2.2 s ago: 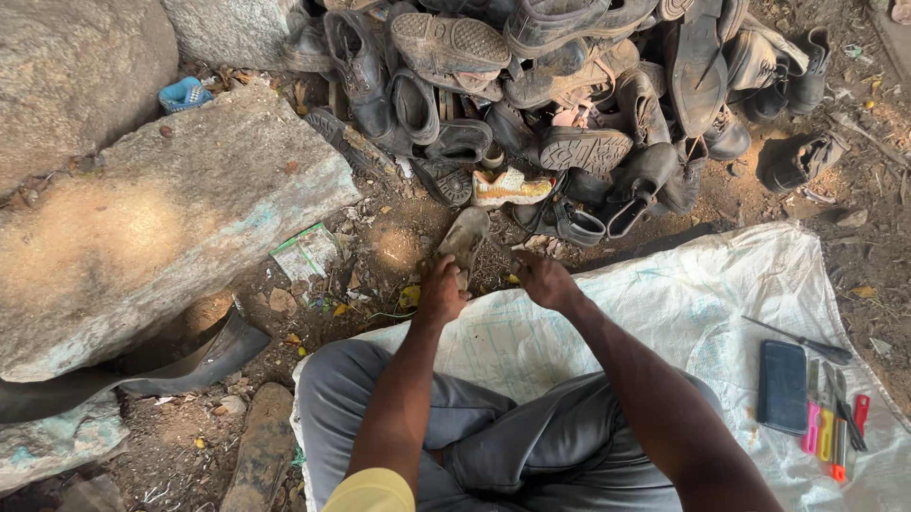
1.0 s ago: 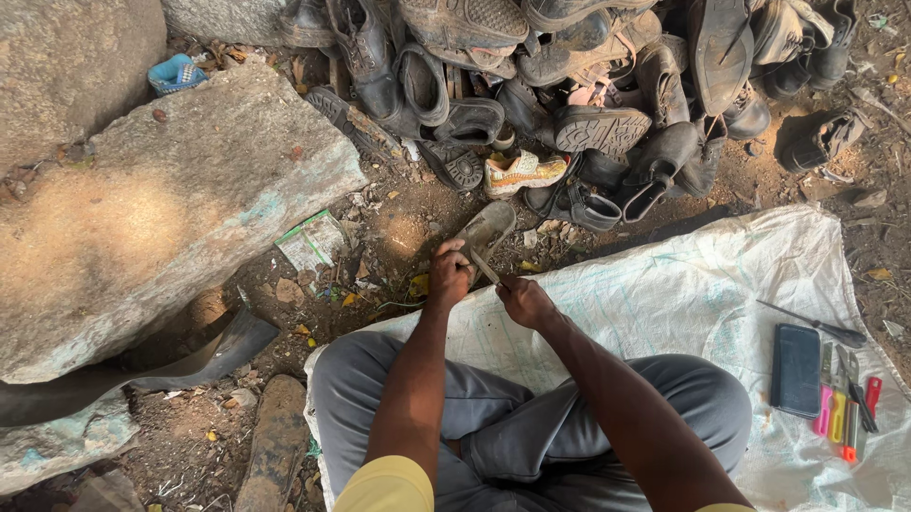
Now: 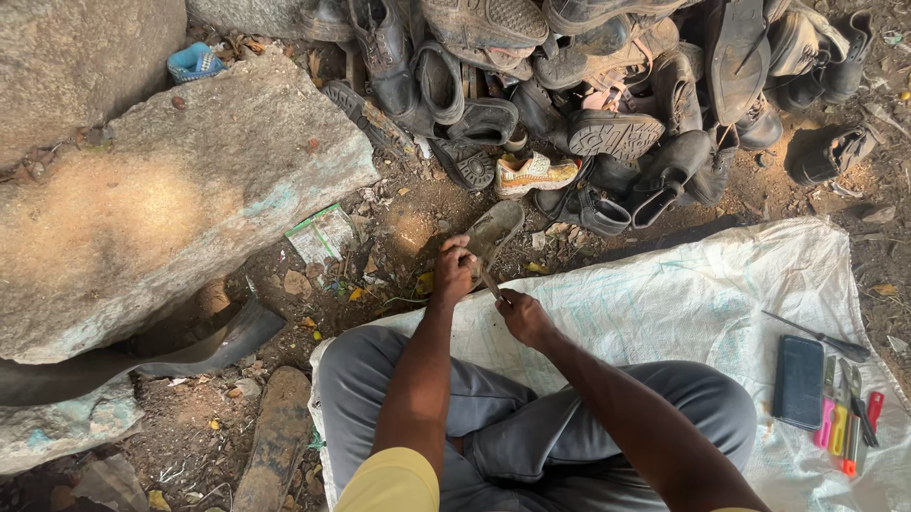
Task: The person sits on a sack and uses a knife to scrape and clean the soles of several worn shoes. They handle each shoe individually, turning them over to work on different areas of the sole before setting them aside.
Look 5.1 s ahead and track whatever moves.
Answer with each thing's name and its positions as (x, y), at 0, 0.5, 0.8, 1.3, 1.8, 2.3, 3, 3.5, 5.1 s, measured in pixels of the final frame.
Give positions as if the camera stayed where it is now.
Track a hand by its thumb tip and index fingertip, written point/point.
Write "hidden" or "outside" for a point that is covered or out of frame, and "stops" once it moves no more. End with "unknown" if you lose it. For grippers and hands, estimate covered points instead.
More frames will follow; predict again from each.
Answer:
knife: (490, 283) (486, 295) (498, 282) (480, 264) (463, 255) (468, 258) (462, 268) (457, 272) (518, 225)
left hand: (473, 256)/(471, 257) (467, 247)/(465, 237) (460, 238)/(454, 240) (456, 258)/(448, 237) (444, 250)/(448, 235) (447, 250)/(442, 254) (446, 241)/(440, 244) (444, 235)/(438, 236) (484, 244)/(486, 241)
right hand: (497, 297)/(497, 293) (500, 312)/(501, 308) (505, 298)/(507, 288) (482, 274)/(483, 255) (466, 267)/(466, 243) (467, 272)/(469, 249) (464, 278)/(461, 268) (464, 292)/(462, 269) (496, 257)/(512, 235)

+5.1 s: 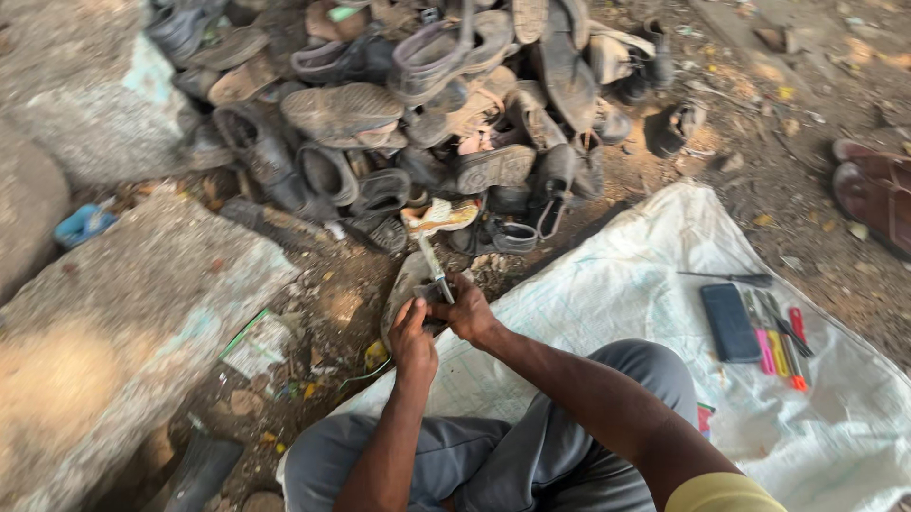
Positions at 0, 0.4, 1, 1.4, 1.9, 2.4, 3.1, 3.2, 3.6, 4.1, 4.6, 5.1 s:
knife: (437, 273) (474, 249) (536, 207) (510, 209) (515, 209) (504, 205) (491, 215) (493, 216) (468, 251) (453, 292) stops
worn grey-brown shoe sole: (407, 292) (422, 293) (378, 295) outside outside outside stops
small black shoe: (263, 223) (263, 223) (263, 223) (263, 223) (263, 223) (276, 213) (402, 281) (412, 286) (396, 288) stops
dark shoe upper scrap: (430, 299) (681, 145) hidden hidden hidden hidden hidden hidden hidden hidden hidden hidden
left hand: (413, 300)/(416, 295) (446, 325)/(404, 301) (396, 336)/(345, 310) outside outside (336, 235)/(328, 212) (445, 298)/(437, 287) (424, 287)/(419, 274) (387, 308)/(370, 288) (405, 293)/(379, 278) stops
right hand: (425, 309)/(436, 283) (672, 154)/(668, 156) (531, 238)/(545, 209) (507, 243)/(519, 211) (508, 244)/(517, 213) (503, 240)/(511, 210) (494, 247)/(501, 214) (495, 249)/(503, 216) (479, 271)/(482, 255) (469, 302)/(468, 300) stops

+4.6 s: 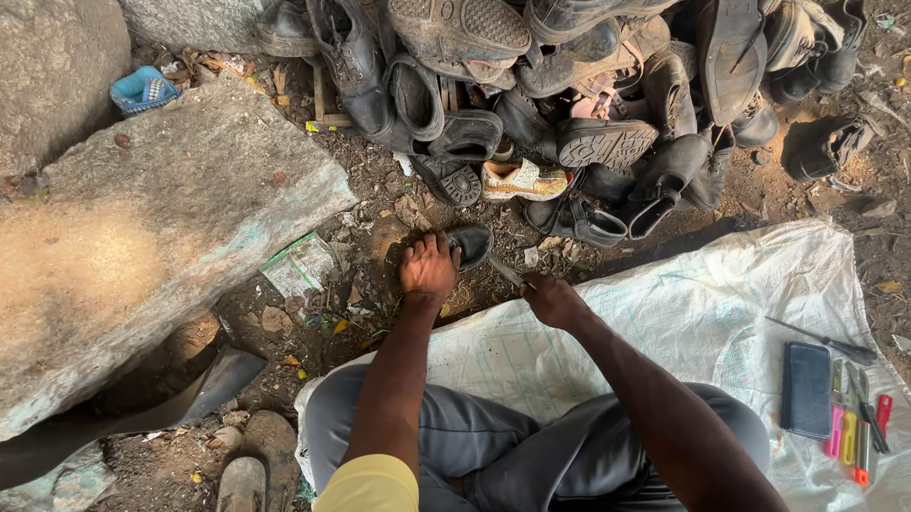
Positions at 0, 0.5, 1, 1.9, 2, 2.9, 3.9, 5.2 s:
left hand: (456, 252)/(434, 234) (454, 252)/(433, 232) (453, 252)/(432, 232) (445, 251)/(432, 229) (442, 250)/(434, 228) (435, 253)/(433, 228) (459, 240)/(439, 241) (458, 237)/(440, 232)
right hand: (524, 288)/(522, 284) (523, 287)/(521, 286) (528, 284)/(524, 278) (573, 259)/(531, 267) (577, 258)/(530, 266) (530, 269)/(522, 262) (526, 278)/(520, 271) (530, 279)/(526, 271)

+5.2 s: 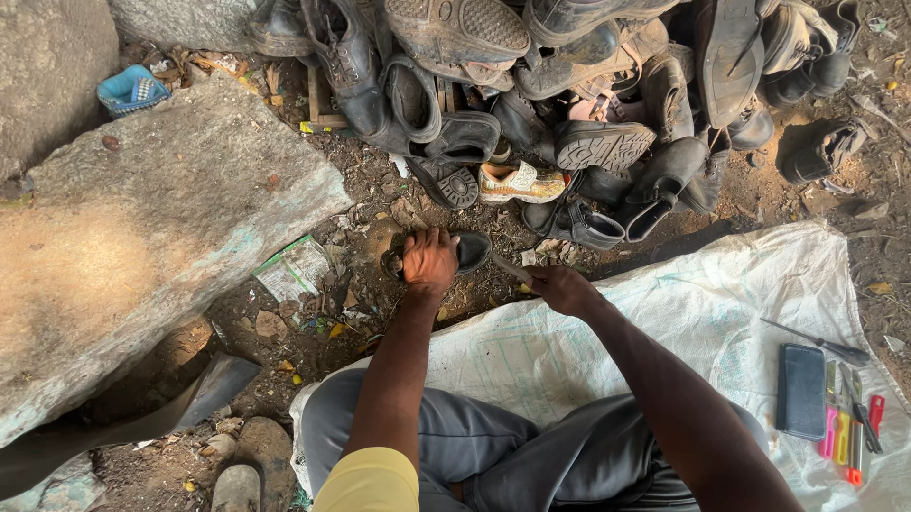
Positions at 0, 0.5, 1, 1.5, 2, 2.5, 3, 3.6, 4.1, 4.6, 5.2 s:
knife: (515, 270) (509, 265) (504, 269) (501, 264) (495, 273) (491, 274) (489, 278) (482, 284) (481, 272) (477, 276) (481, 286)
left hand: (455, 239)/(437, 233) (457, 238)/(437, 233) (453, 239)/(434, 238) (451, 240)/(433, 237) (455, 237)/(434, 232) (447, 244)/(435, 247) (444, 242)/(427, 244) (441, 239)/(440, 256) (440, 319)/(421, 301) (470, 243)/(453, 219) (476, 245)/(455, 211)
right hand: (528, 281)/(524, 273) (521, 275)/(515, 267) (514, 279)/(508, 265) (510, 279)/(505, 272) (503, 293)/(498, 279) (493, 294)/(491, 281) (489, 301)/(484, 289) (481, 300)/(483, 291) (491, 287)/(489, 274) (483, 285)/(480, 273) (486, 300)/(487, 281)

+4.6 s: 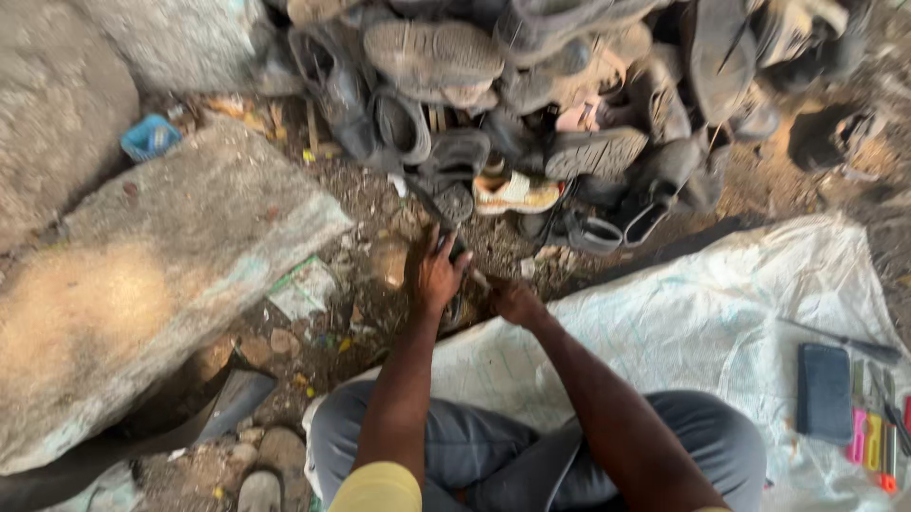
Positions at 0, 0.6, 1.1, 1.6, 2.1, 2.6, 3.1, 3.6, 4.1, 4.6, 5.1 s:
knife: (483, 280) (486, 290) (485, 294) (481, 303) (477, 321) (485, 308) (481, 319) (485, 303) (473, 301) (475, 302) (471, 314)
left hand: (471, 248)/(454, 226) (478, 250)/(456, 218) (473, 246)/(457, 220) (464, 244)/(458, 224) (462, 239)/(458, 224) (464, 260)/(446, 219) (463, 253)/(448, 218) (463, 251)/(448, 217) (455, 247)/(445, 216) stops
right hand: (488, 288)/(486, 277) (491, 303)/(492, 284) (487, 308)/(491, 291) (484, 317)/(483, 293) (480, 338)/(481, 312) (492, 317)/(493, 312) (489, 339)/(492, 320) (490, 327)/(493, 306) (473, 315)/(479, 293) (476, 321)/(481, 300) (473, 336)/(478, 314)

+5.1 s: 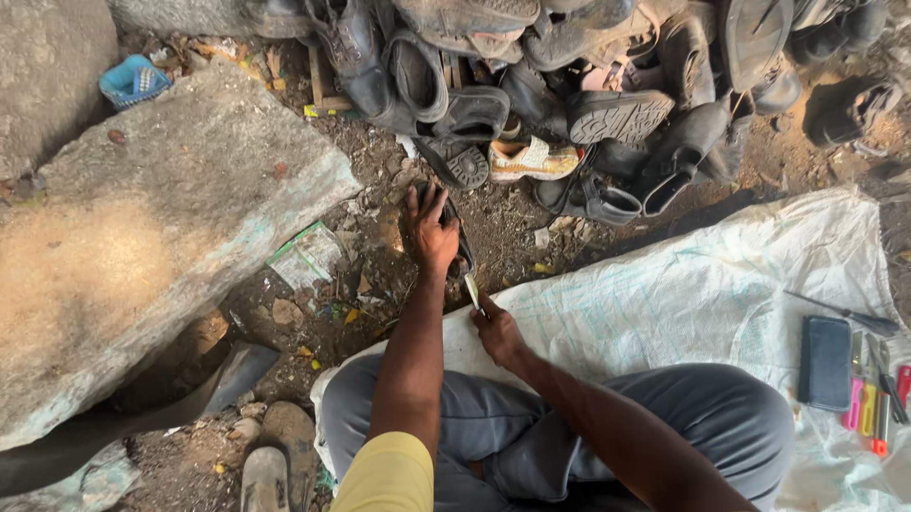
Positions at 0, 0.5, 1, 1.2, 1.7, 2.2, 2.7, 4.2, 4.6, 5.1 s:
knife: (473, 292) (466, 312) (506, 282) (504, 279) (497, 264) (495, 253) (488, 257) (486, 271) (490, 284) (478, 279)
small black shoe: (447, 236) (442, 227) (437, 224) (439, 220) (436, 218) (439, 220) (436, 220) (442, 218) (441, 225) (424, 217)
left hand: (454, 215)/(445, 187) (459, 208)/(434, 185) (488, 249)/(468, 221) (486, 243)/(465, 228) (471, 228)/(464, 228) (466, 226)/(464, 232) (465, 221)/(464, 233) (470, 223)/(468, 227) (471, 224)/(467, 230) (464, 208)/(458, 215)
right hand: (475, 314)/(479, 292) (479, 334)/(480, 311) (511, 297)/(512, 275) (505, 296)/(510, 273) (504, 295)/(508, 266) (503, 266)/(497, 245) (504, 276)/(498, 261) (495, 294)/(500, 280) (494, 306)/(499, 291) (482, 303)/(488, 285)

